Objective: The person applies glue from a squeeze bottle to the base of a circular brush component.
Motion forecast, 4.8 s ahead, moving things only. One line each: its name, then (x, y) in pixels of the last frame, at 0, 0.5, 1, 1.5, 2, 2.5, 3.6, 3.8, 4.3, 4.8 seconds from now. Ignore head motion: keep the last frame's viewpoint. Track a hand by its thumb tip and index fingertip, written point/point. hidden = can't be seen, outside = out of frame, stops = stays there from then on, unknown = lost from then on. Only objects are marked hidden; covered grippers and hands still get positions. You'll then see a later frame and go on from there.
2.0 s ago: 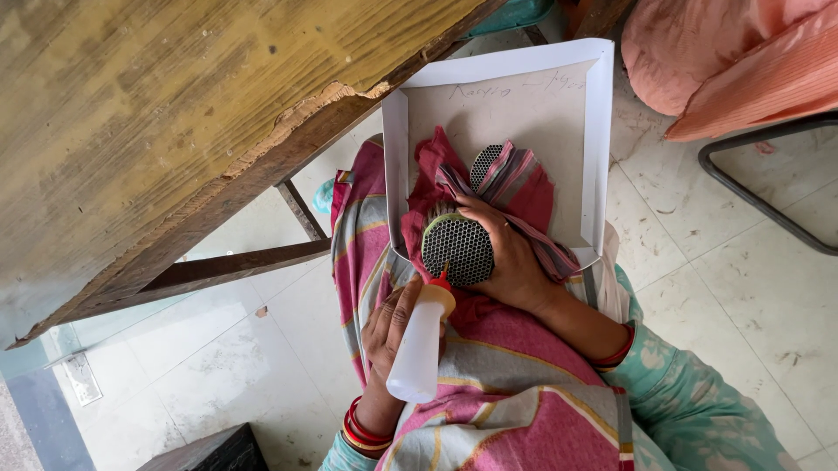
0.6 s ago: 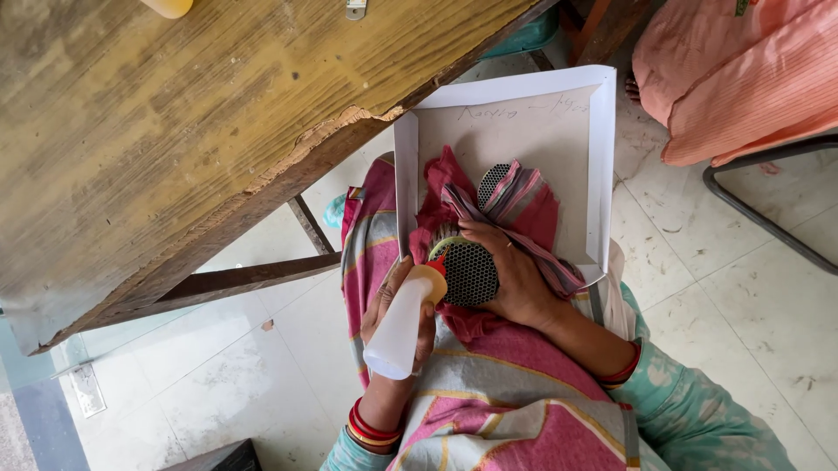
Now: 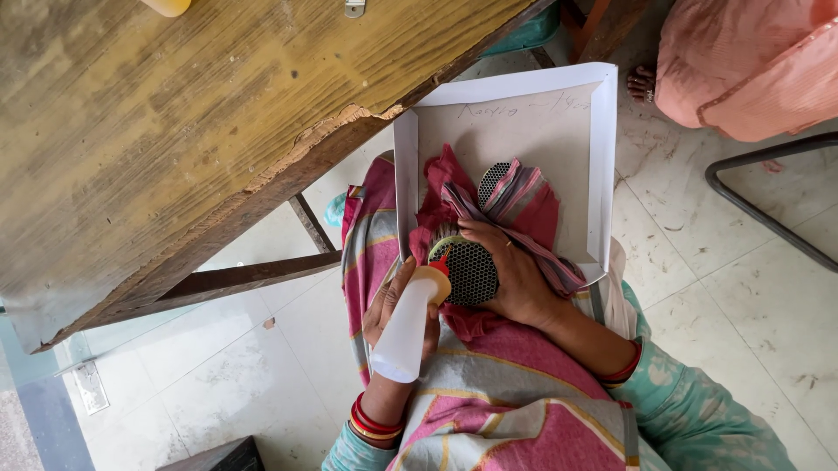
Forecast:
translucent squeeze bottle with red nozzle: (409, 323) (417, 321) (412, 324) (410, 330) (416, 329) (417, 334) (415, 335) (415, 334) (415, 336) (415, 342)
left hand: (431, 298)/(419, 278) (439, 292)/(410, 260) (433, 296)/(418, 272) (430, 301)/(417, 279) (437, 299)/(423, 281) (436, 302)/(423, 287) (436, 309)/(422, 291) stops

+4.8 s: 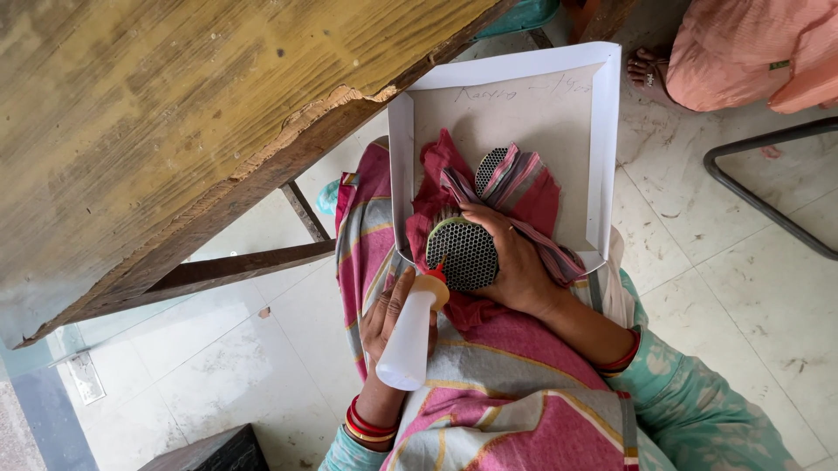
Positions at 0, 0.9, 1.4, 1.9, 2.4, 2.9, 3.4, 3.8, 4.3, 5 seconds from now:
translucent squeeze bottle with red nozzle: (412, 331) (410, 341) (411, 338) (408, 339) (408, 339) (406, 343) (413, 348) (408, 351) (412, 356) (369, 315)
left hand: (432, 301)/(417, 285) (432, 309)/(416, 290) (433, 309)/(418, 294) (427, 310)/(413, 289) (431, 313)/(416, 298) (427, 313)/(407, 289) (435, 318)/(418, 302) (429, 321)/(410, 297) (437, 326)/(416, 303) (393, 307)/(388, 276)

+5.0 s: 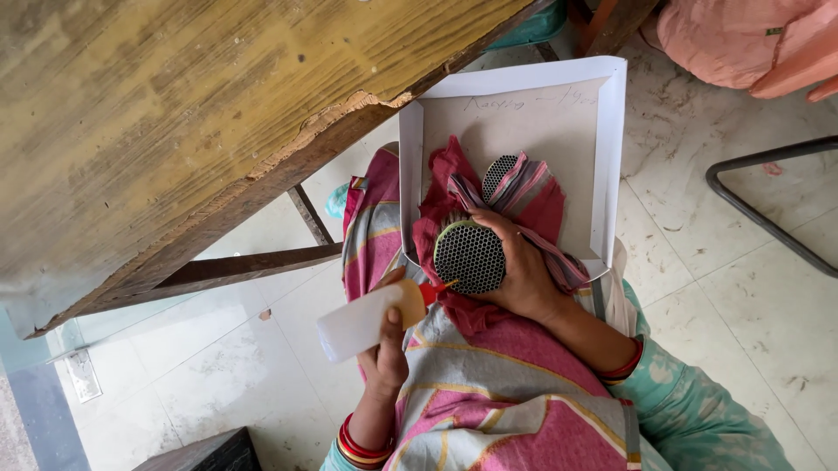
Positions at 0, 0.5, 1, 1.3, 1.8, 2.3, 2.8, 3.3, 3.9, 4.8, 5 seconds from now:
translucent squeeze bottle with red nozzle: (375, 319) (399, 305) (411, 318) (415, 317) (415, 321) (416, 324) (414, 326) (415, 329) stops
left hand: (399, 312)/(394, 282) (421, 282)/(405, 250) (435, 290)/(421, 272) (435, 287)/(420, 269) (436, 289)/(421, 273) (436, 292)/(419, 272) (433, 296)/(417, 273) (433, 300)/(418, 278) (436, 301)/(420, 284) stops

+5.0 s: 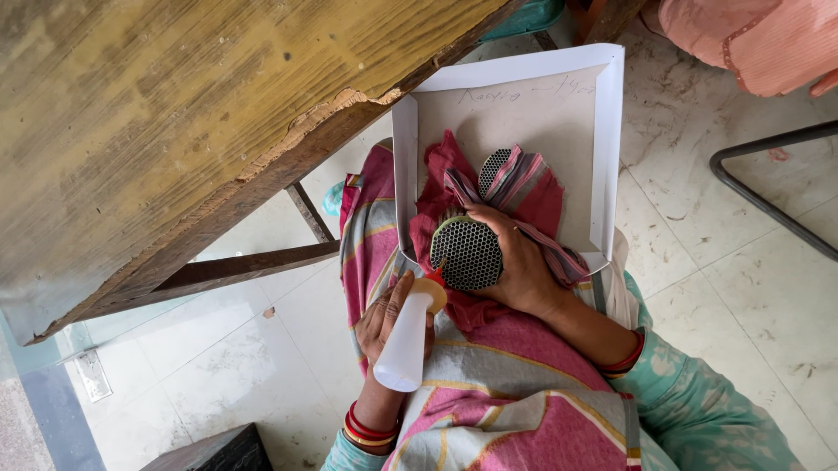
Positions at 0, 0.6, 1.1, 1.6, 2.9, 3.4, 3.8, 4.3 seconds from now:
translucent squeeze bottle with red nozzle: (409, 334) (410, 337) (411, 340) (407, 343) (409, 350) (386, 343) (349, 303) (389, 308)
left hand: (431, 303)/(413, 284) (428, 305)/(411, 285) (431, 307)/(410, 285) (428, 312)/(410, 292) (428, 317)/(406, 294) (412, 322)/(398, 296) (355, 299)/(371, 275) (411, 284)/(397, 256)

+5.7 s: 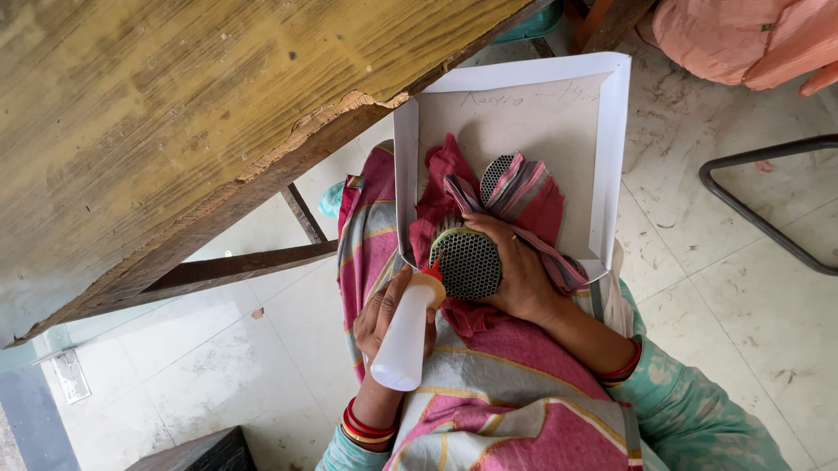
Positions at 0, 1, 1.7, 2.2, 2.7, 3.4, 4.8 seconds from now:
left hand: (431, 299)/(414, 279) (431, 303)/(414, 280) (431, 307)/(415, 289) (430, 309)/(412, 288) (429, 309)/(414, 294) (428, 316)/(409, 293) (419, 298)/(405, 276)

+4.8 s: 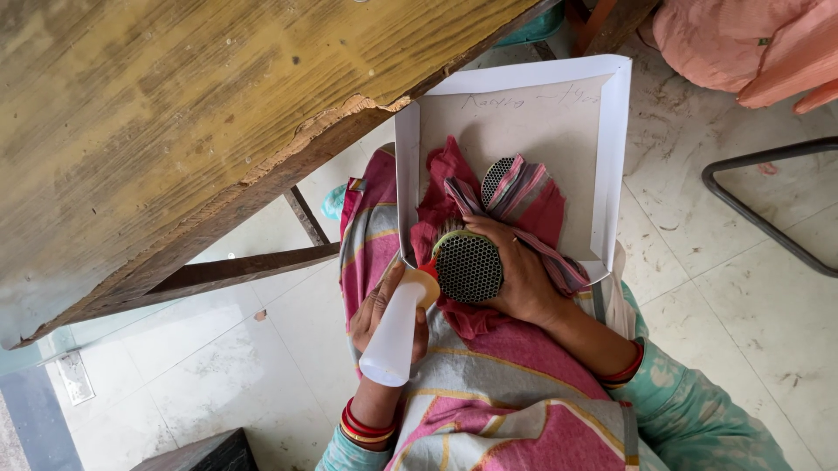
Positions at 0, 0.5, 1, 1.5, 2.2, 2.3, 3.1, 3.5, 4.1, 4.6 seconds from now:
translucent squeeze bottle with red nozzle: (398, 327) (401, 325) (401, 327) (402, 329) (401, 332) (400, 336) (402, 338) (399, 342) (383, 336) (402, 328)
left hand: (418, 299)/(404, 277) (418, 296)/(403, 274) (417, 298)/(406, 280) (418, 300)/(405, 281) (418, 303)/(405, 285) (420, 306)/(407, 289) (422, 310)/(402, 285) (418, 310)/(403, 290) (400, 313)/(387, 283) (419, 298)/(403, 276)

